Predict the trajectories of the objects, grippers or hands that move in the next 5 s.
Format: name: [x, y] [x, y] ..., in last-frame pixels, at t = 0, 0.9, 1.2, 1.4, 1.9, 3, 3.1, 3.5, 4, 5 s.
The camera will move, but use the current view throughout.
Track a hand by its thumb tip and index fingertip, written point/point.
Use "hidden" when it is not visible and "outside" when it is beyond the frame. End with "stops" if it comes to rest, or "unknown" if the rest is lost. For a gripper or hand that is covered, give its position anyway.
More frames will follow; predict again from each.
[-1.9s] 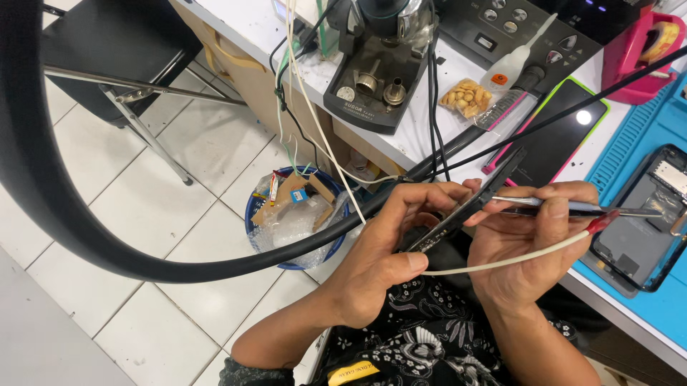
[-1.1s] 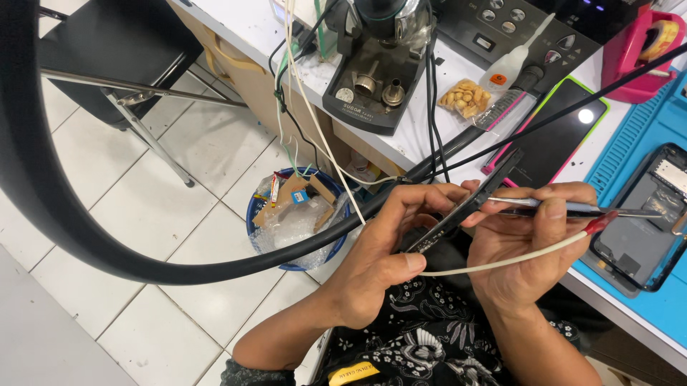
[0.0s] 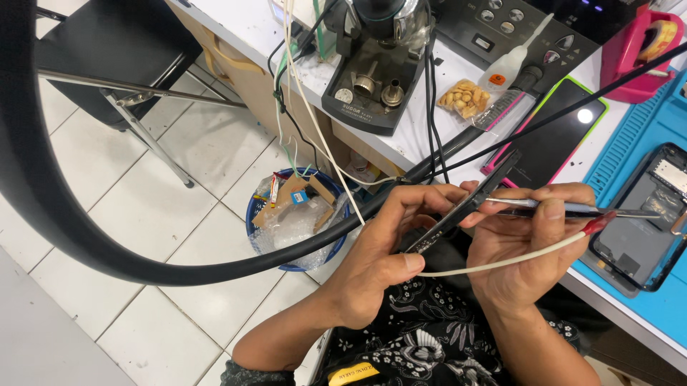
opened black smartphone with cracked screen: [460, 210] [458, 208] [456, 208] [457, 207] [462, 208] [465, 208] [467, 208] [467, 214] [518, 238] [528, 240]
metal tweezers with red clip and white lead: [571, 209] [569, 207] [567, 206] [567, 206] [569, 207] [568, 207] [568, 207] [565, 202] [593, 193] [626, 181]
left hand: [422, 259]/[449, 214] [425, 257]/[448, 208] [417, 247]/[447, 207] [417, 241]/[447, 205] [421, 243]/[451, 209] [425, 244]/[449, 211] [425, 245]/[451, 214] [427, 252]/[451, 210] [458, 282]/[479, 220] [468, 285]/[485, 223]
right hand: [552, 200]/[543, 200] [549, 197]/[543, 199] [549, 198]/[541, 197] [551, 196]/[543, 197] [548, 197]/[542, 196] [547, 197]/[542, 199] [547, 196]/[538, 199] [550, 197]/[542, 196] [584, 206]/[565, 210] [511, 195]/[504, 193]

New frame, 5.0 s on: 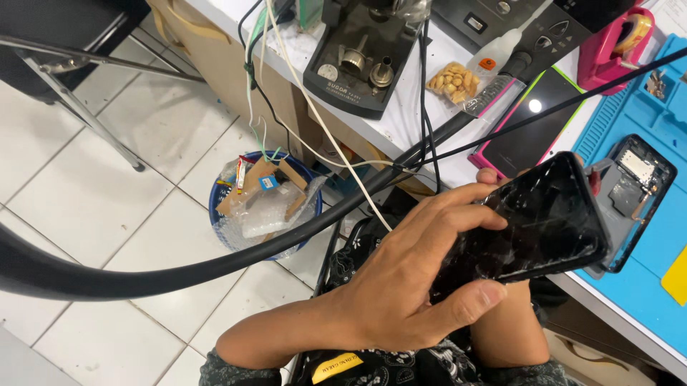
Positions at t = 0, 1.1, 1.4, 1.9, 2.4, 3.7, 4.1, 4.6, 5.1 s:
opened black smartphone with cracked screen: [515, 231] [506, 233] [505, 233] [500, 234] [502, 234] [505, 234] [505, 234] [502, 236] [467, 214]
metal tweezers with red clip and white lead: [594, 172] [575, 174] [574, 173] [569, 175] [570, 177] [575, 175] [576, 177] [574, 179] [573, 195]
left hand: [493, 289]/[501, 220] [504, 287]/[506, 224] [506, 287]/[502, 222] [505, 289]/[506, 224] [509, 292]/[507, 227] [509, 291]/[505, 226] [509, 292]/[505, 226] [506, 292]/[503, 227] [437, 236]/[450, 193]
right hand: [489, 183]/[481, 182] [551, 198]/[534, 188] [559, 208]/[543, 195] [552, 202]/[534, 198] [556, 200]/[535, 196] [564, 197]/[539, 190] [565, 196]/[541, 188] [567, 195]/[540, 186] [560, 192]/[542, 190]

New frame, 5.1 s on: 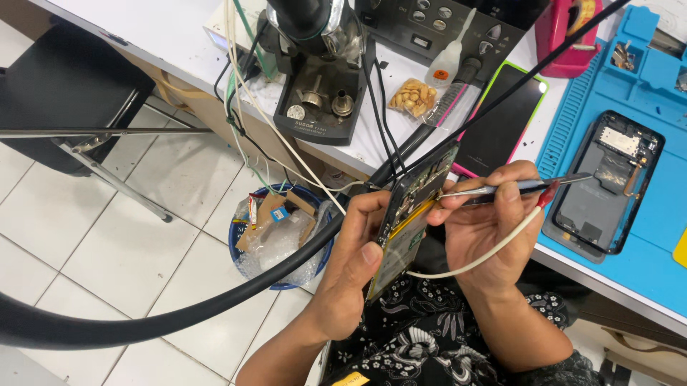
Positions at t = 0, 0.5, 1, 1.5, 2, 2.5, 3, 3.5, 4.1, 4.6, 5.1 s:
left hand: [372, 249]/[400, 204] [375, 249]/[400, 204] [376, 249]/[402, 206] [373, 241]/[400, 198] [387, 258]/[406, 205] stops

